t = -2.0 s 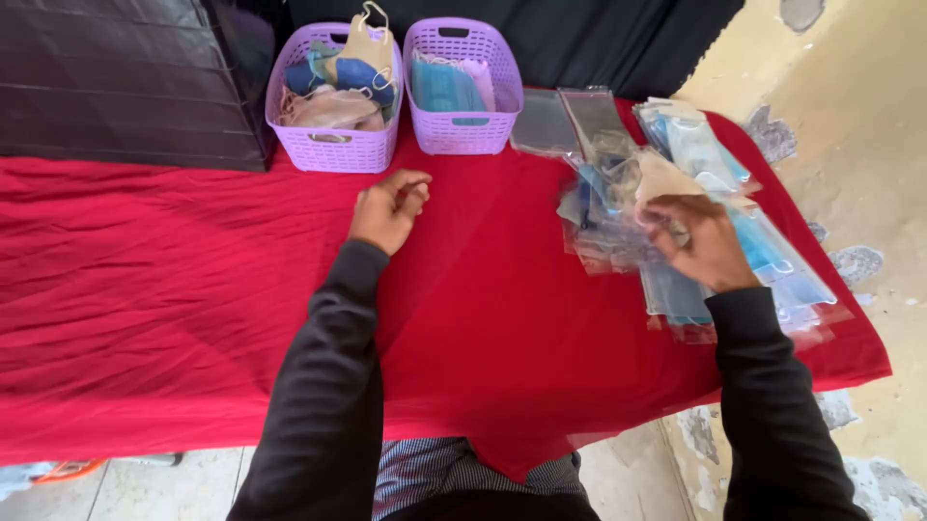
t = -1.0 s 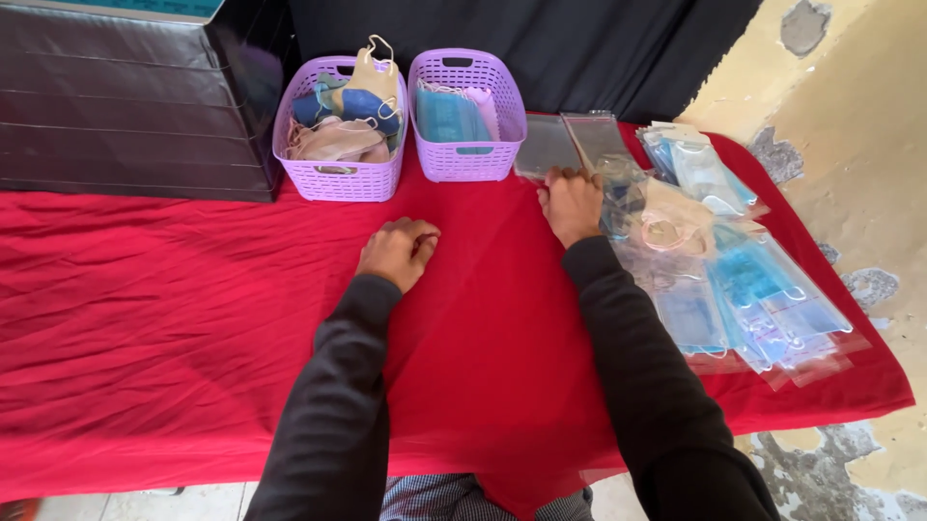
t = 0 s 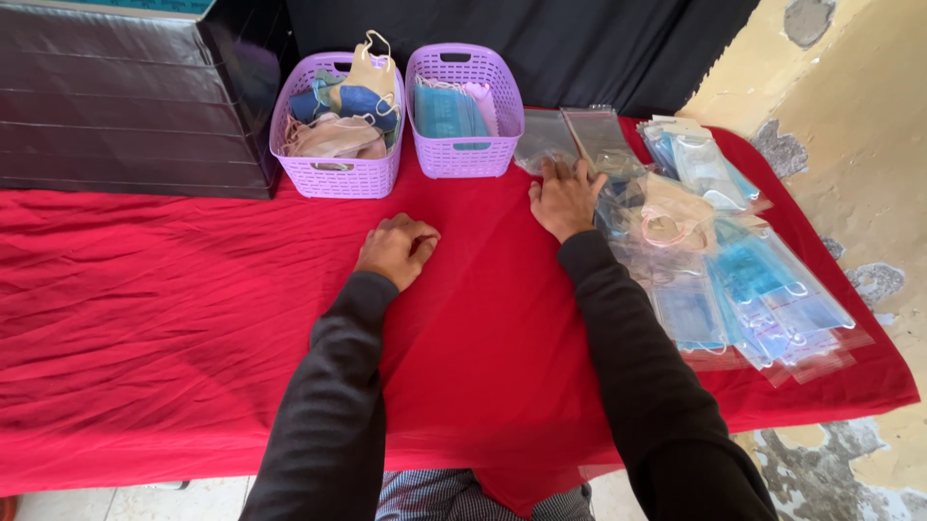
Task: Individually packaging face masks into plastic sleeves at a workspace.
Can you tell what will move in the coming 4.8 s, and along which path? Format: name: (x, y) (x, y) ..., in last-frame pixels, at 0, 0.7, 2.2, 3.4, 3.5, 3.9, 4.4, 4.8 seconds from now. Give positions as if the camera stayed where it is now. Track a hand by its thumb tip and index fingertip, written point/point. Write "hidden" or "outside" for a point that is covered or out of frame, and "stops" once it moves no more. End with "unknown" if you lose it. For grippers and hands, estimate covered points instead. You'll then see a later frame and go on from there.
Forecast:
clear plastic sleeve: (545, 140) (548, 142) (482, 258) (465, 236) (445, 237) (421, 212) (442, 242) (434, 229)
white folded face mask: (336, 137) (336, 137) (336, 137) (442, 142) (472, 158) (500, 194) stops
left hand: (431, 242)/(435, 239) (433, 244)/(436, 240) (456, 257)/(458, 203) (437, 240)/(430, 244) (414, 227)/(411, 224) (398, 211)/(396, 201) (433, 207)/(444, 203) (434, 209)/(428, 202)
right hand: (534, 184)/(546, 163) (541, 186)/(549, 160) (461, 179)/(454, 164) (491, 140)/(491, 121) (517, 162)/(514, 146) (525, 194)/(518, 187) (457, 233)/(453, 223) (459, 217)/(461, 178)

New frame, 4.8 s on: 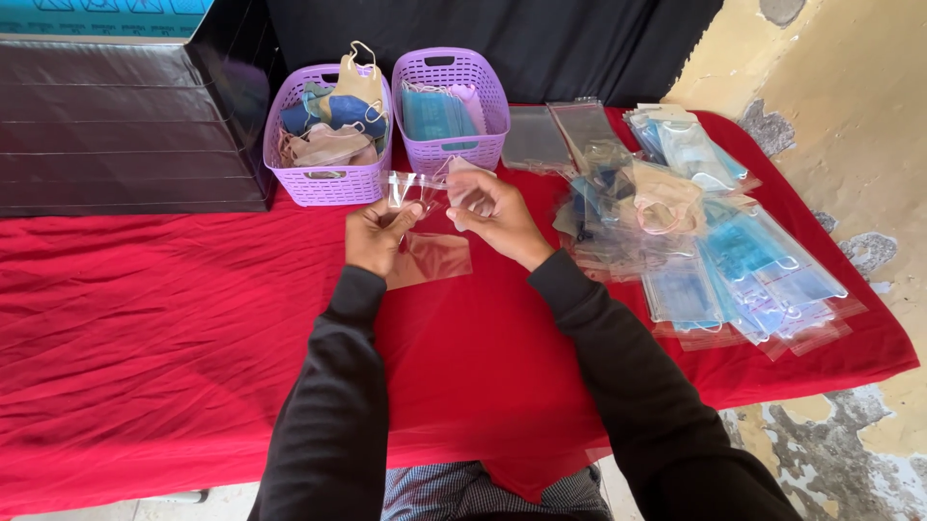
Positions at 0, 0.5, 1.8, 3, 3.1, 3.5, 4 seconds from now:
clear plastic sleeve: (426, 229) (448, 232) (450, 223) (434, 215) (430, 212) (425, 203) (384, 216)
left hand: (424, 209)/(418, 202) (444, 220)/(444, 213) (440, 214)/(432, 198) (405, 193)/(404, 197) (392, 189)/(399, 189) (422, 211)/(406, 150) (343, 191)/(329, 150)
right hand: (448, 214)/(447, 176) (478, 187)/(478, 169) (464, 208)/(457, 204) (467, 194)/(436, 188) (469, 190)/(437, 180) (484, 183)/(437, 164) (461, 193)/(438, 219)

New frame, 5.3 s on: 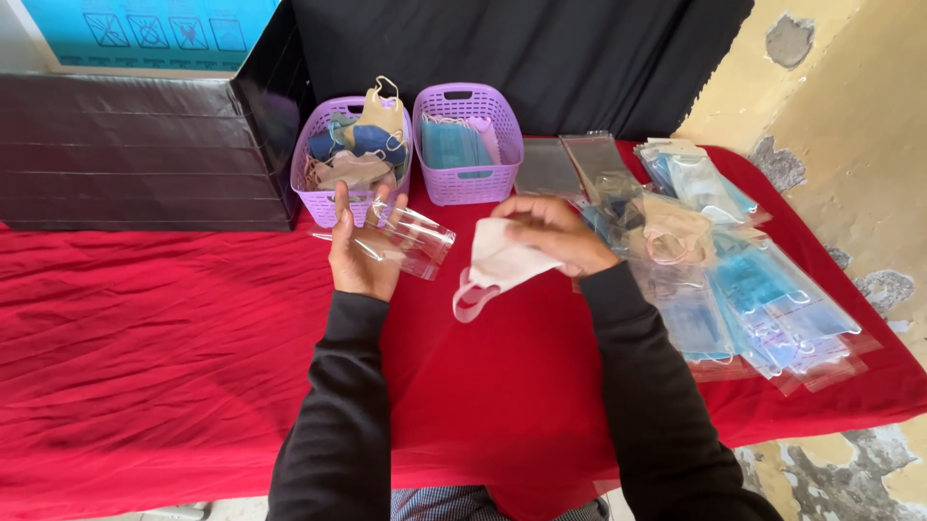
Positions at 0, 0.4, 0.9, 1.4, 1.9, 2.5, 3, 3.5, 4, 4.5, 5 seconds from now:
clear plastic sleeve: (398, 237) (402, 233) (417, 220) (436, 206) (443, 219) (448, 229) (446, 226) (443, 222) (449, 225) (457, 218) (462, 213)
white folded face mask: (507, 256) (454, 279) (456, 265) (457, 266) (460, 259) (454, 251) (449, 241) (447, 236) (451, 243) (463, 245) (466, 236)
left hand: (346, 210)/(338, 184) (347, 215)/(344, 181) (365, 213)/(382, 175) (379, 209)/(412, 177) (431, 233)/(440, 201) (432, 235)/(435, 208) (432, 234)/(432, 200) (429, 236)/(432, 197) (415, 224)/(426, 188) stops
right hand: (503, 228)/(491, 212) (457, 263)/(452, 222) (451, 244)/(457, 245) (452, 240)/(457, 239) (454, 228)/(462, 238) (466, 240)/(471, 241) (468, 239)/(467, 234) (467, 236)/(470, 235) (472, 234)/(476, 238) (483, 220)/(489, 224) (500, 208)/(501, 216)

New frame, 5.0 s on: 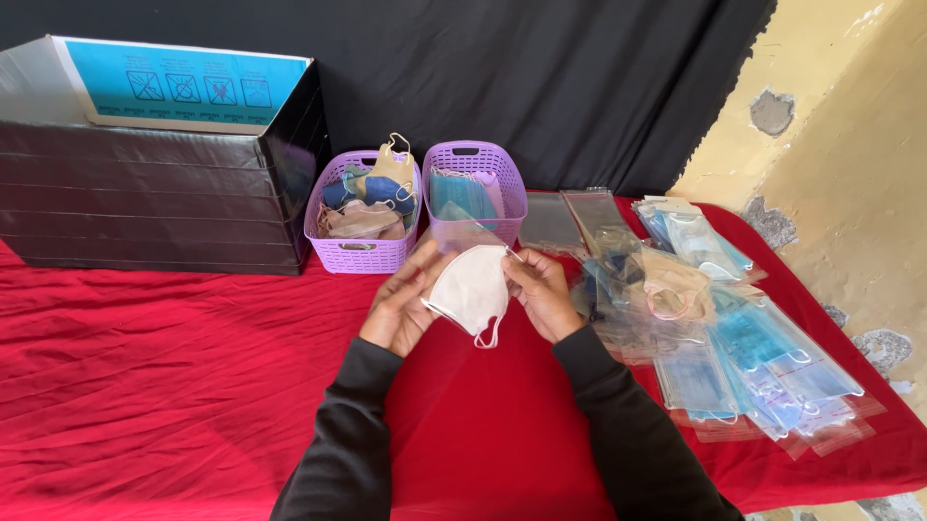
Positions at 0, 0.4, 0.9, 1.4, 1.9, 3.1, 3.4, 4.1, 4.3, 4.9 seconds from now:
clear plastic sleeve: (466, 265) (464, 261) (463, 250) (441, 251) (440, 241) (454, 240) (456, 237) (455, 230) (464, 241) (453, 255)
white folded face mask: (471, 288) (460, 276) (454, 261) (428, 252) (439, 261) (446, 255) (447, 247) (452, 241) (455, 244) (439, 261)
left hand: (422, 277)/(431, 243) (435, 280)/(431, 249) (451, 283)/(441, 253) (440, 280)/(422, 257) (451, 286)/(425, 258) (420, 260)/(432, 249) (426, 266)/(442, 256) (434, 270)/(458, 270) (444, 275)/(463, 277) (438, 265)/(454, 257)
right hand: (503, 261)/(504, 269) (486, 280)/(485, 275) (474, 280)/(480, 279) (503, 263)/(511, 257) (467, 284)/(472, 274) (487, 288)/(472, 261) (487, 291)/(475, 254) (493, 285)/(472, 250) (490, 287)/(470, 252) (489, 287)/(458, 262)

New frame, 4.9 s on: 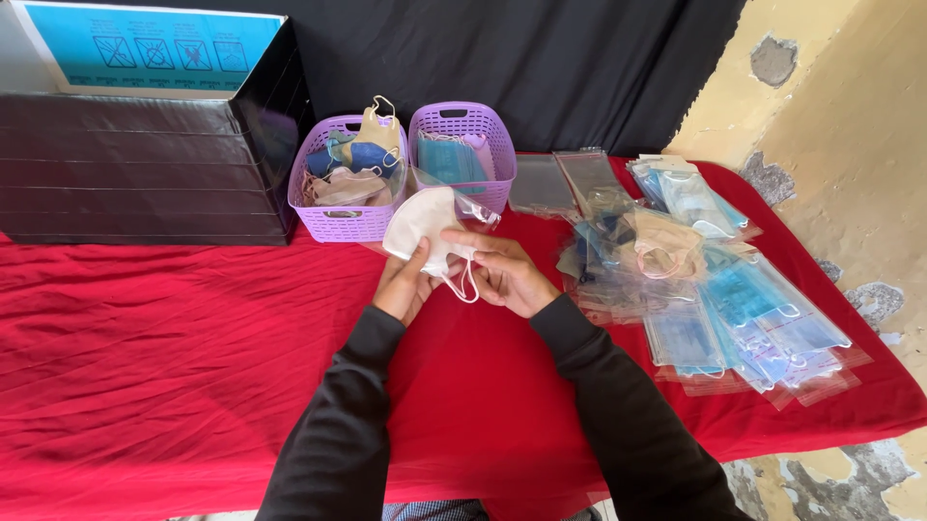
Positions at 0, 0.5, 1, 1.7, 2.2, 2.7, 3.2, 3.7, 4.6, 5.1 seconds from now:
clear plastic sleeve: (440, 221) (445, 232) (440, 287) (464, 257) (459, 204) (455, 202) (473, 191) (466, 195) (446, 279) (447, 283)
white folded face mask: (426, 229) (438, 237) (437, 297) (464, 264) (453, 204) (450, 203) (468, 186) (462, 188) (438, 281) (436, 287)
left hand: (426, 233)/(442, 224) (402, 227)/(416, 211) (457, 244)/(458, 234) (451, 220)/(460, 204) (430, 220)/(448, 238) (417, 220)/(434, 240) (441, 232)/(454, 247) (453, 238)/(462, 259) (435, 239)/(435, 235) (450, 251)/(444, 234)
right hand: (476, 253)/(446, 229) (486, 252)/(466, 223) (447, 292)/(442, 286) (443, 280)/(432, 241) (477, 258)/(465, 205) (475, 257)/(457, 217) (486, 251)/(471, 195) (490, 250)/(473, 204) (474, 287)/(448, 270) (461, 295)/(437, 261)

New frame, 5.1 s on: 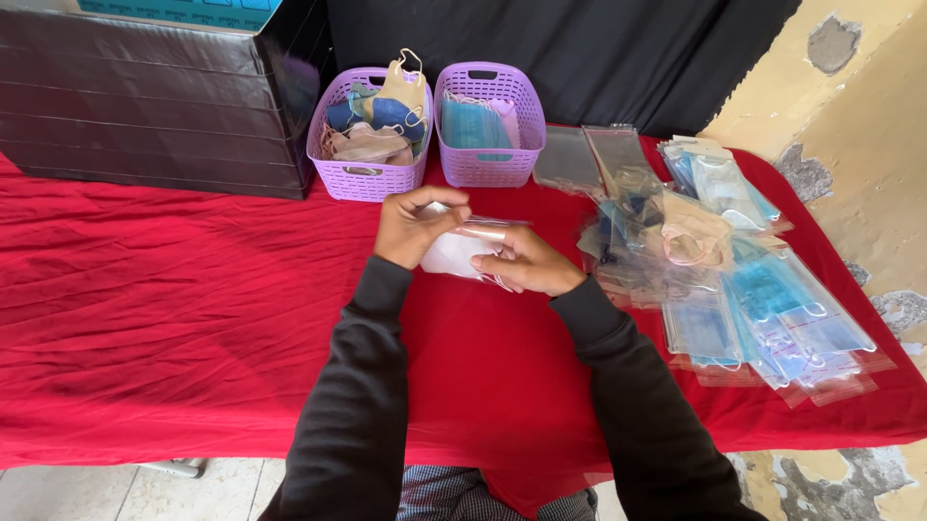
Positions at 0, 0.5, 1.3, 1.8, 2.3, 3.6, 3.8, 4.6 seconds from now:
clear plastic sleeve: (466, 249) (466, 236) (468, 226) (471, 222) (463, 212) (708, 73) (684, 178) (660, 221)
white folded face mask: (455, 252) (458, 239) (458, 226) (461, 220) (453, 211) (704, 70) (684, 170) (667, 213)
left hand: (473, 216)/(468, 198) (465, 215)/(447, 165) (467, 212)/(454, 185) (458, 203)/(460, 204) (439, 190)/(444, 202) (430, 205)/(429, 218) (435, 215)/(433, 221) (441, 226)/(441, 226)
right hand: (479, 263)/(457, 226) (483, 252)/(463, 216) (486, 248)/(468, 212) (492, 241)/(472, 204) (498, 222)/(484, 191) (759, 117)/(773, 88) (683, 232)/(689, 212) (629, 224)/(634, 206)

